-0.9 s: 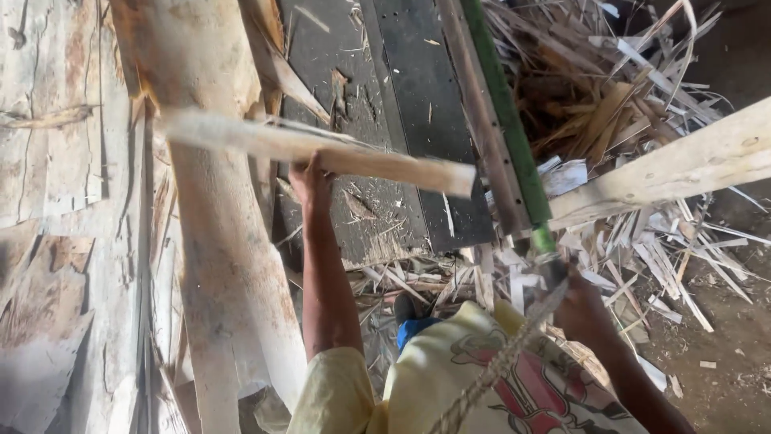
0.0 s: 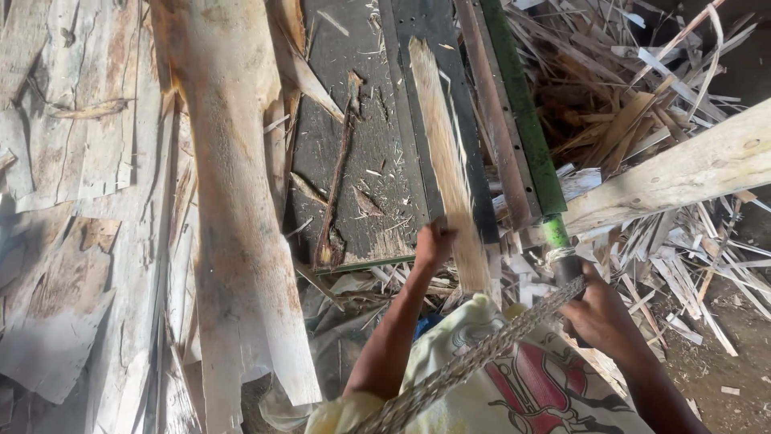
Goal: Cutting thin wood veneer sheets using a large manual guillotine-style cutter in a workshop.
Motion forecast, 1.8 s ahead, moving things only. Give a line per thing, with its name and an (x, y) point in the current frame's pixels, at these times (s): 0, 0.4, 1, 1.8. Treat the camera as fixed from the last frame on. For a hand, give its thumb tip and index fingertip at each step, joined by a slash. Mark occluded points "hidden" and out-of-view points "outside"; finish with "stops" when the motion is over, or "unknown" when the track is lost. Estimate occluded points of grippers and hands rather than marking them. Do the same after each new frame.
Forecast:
narrow wood veneer strip bundle: (448, 163) (461, 118) (465, 119) (435, 143)
green guillotine cutter blade arm with handle: (520, 121) (513, 122) (528, 126) (508, 142)
left hand: (456, 232)/(449, 221) (471, 180)/(456, 162) (473, 171)/(458, 152) (449, 220)/(438, 198)
right hand: (551, 296)/(564, 271) (545, 291)/(551, 261) (552, 280)/(562, 265) (527, 288)/(543, 276)

